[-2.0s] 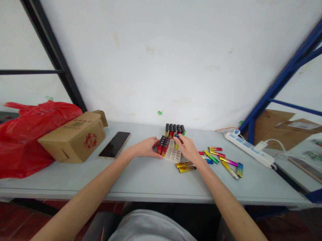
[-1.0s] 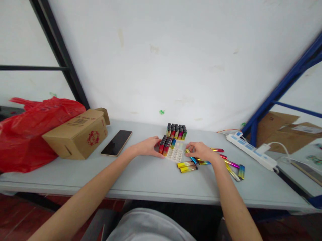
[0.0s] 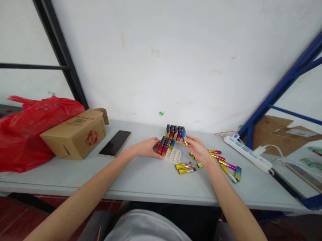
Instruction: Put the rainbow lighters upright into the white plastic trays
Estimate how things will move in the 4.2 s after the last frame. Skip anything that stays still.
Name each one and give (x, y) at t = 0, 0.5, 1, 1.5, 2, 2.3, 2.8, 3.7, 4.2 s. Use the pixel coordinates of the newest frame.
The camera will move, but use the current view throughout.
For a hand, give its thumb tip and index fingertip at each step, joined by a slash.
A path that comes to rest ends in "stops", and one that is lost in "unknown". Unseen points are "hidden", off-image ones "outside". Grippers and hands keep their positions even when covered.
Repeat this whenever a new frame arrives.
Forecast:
blue-yellow lighter: (185, 139) (186, 138) (187, 140) (186, 139) (174, 146) stops
red-gold lighter: (218, 157) (218, 157) (218, 157) (218, 157) (218, 157) (218, 157) (218, 157) (214, 153) (210, 138)
right hand: (184, 138)/(182, 135) (181, 135)/(185, 145) (181, 136)/(185, 146) (181, 136)/(182, 142) (174, 142)/(177, 147) (171, 146)/(174, 149) (181, 139)/(182, 146) (213, 148)/(208, 144) (211, 140)/(210, 140)

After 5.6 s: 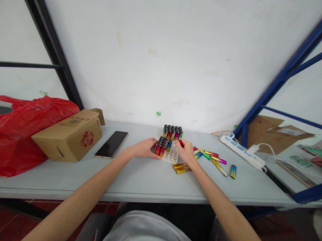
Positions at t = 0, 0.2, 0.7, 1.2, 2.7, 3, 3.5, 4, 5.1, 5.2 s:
red-gold lighter: (181, 143) (182, 142) (171, 151) (169, 149) (169, 148) (169, 148) (169, 148) (169, 148) hidden hidden
blue-yellow lighter: (198, 155) (198, 155) (198, 155) (198, 155) (186, 138) (184, 142) (183, 144) (182, 142) (171, 148) (170, 148)
right hand: (176, 140)/(180, 148) (176, 139)/(179, 147) (170, 145)/(176, 153) (166, 150)/(172, 154) (183, 131)/(183, 135) (183, 133)/(183, 146) (181, 136)/(183, 148) (183, 134)/(177, 143) (168, 150)/(172, 151) (166, 151)/(171, 152)

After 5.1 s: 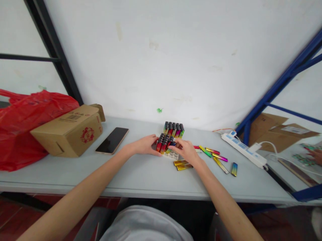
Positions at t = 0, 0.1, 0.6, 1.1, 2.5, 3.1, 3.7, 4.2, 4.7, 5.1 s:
silver-gold lighter: (181, 162) (181, 162) (182, 162) (191, 149) (185, 137) (182, 140) (178, 143) (169, 150) stops
silver-gold lighter: (184, 166) (184, 166) (184, 166) (192, 152) (200, 149) stops
silver-gold lighter: (186, 168) (186, 168) (185, 168) (192, 154) (199, 152) stops
right hand: (169, 146)/(173, 147) (166, 148)/(172, 149) (187, 169)/(184, 163) (194, 156)/(189, 153) (180, 135)/(179, 140) (178, 139)/(183, 147) (176, 140)/(178, 146) (169, 145)/(175, 153) (170, 145)/(177, 153) (198, 145)/(197, 146)

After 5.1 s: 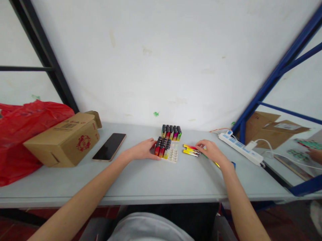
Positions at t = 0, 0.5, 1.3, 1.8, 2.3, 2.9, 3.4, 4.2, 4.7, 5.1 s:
silver-gold lighter: (191, 151) (193, 147) (181, 142) (182, 144) (179, 139) (174, 145) stops
red-gold lighter: (191, 147) (191, 147) hidden hidden hidden hidden hidden (190, 136) (187, 142) (190, 141)
right hand: (197, 147)/(196, 148) (196, 146)/(197, 145) (180, 135)/(183, 146) (181, 136)/(183, 147) (175, 139)/(174, 142) (173, 142)/(175, 140) (176, 143)/(175, 141) (193, 134)/(192, 134) (186, 134)/(185, 139) (184, 137)/(189, 146)

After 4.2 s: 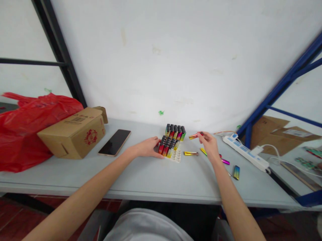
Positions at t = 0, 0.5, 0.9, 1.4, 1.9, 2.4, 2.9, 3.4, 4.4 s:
red-gold lighter: (195, 136) (192, 142) (195, 141) (191, 143) (185, 143) (177, 147) stops
green-gold lighter: (204, 151) (204, 151) (204, 151) (204, 151) (204, 151) (204, 151) (205, 152) (206, 152) (190, 143)
right hand: (197, 134)/(196, 135) (191, 134)/(189, 139) (188, 137)/(192, 146) (185, 139)/(189, 148) (182, 141)/(182, 145) (177, 145)/(177, 147) (195, 143)/(196, 146) (206, 153)/(207, 152) (184, 140)/(186, 149)

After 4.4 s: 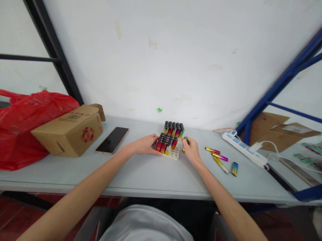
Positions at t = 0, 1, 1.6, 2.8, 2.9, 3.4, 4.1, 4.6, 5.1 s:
silver-gold lighter: (184, 151) hidden hidden (187, 151) (190, 149) (191, 141) (188, 140) (188, 141) (185, 140)
green-gold lighter: (187, 141) (180, 146) (175, 146) stops
right hand: (182, 137)/(184, 146) (178, 141)/(180, 147) (176, 145)/(178, 148) (187, 150)/(186, 147) (186, 151)/(186, 149) (186, 138)/(188, 138) (182, 138)/(190, 148) (182, 140)/(189, 148) (180, 140)/(184, 147)

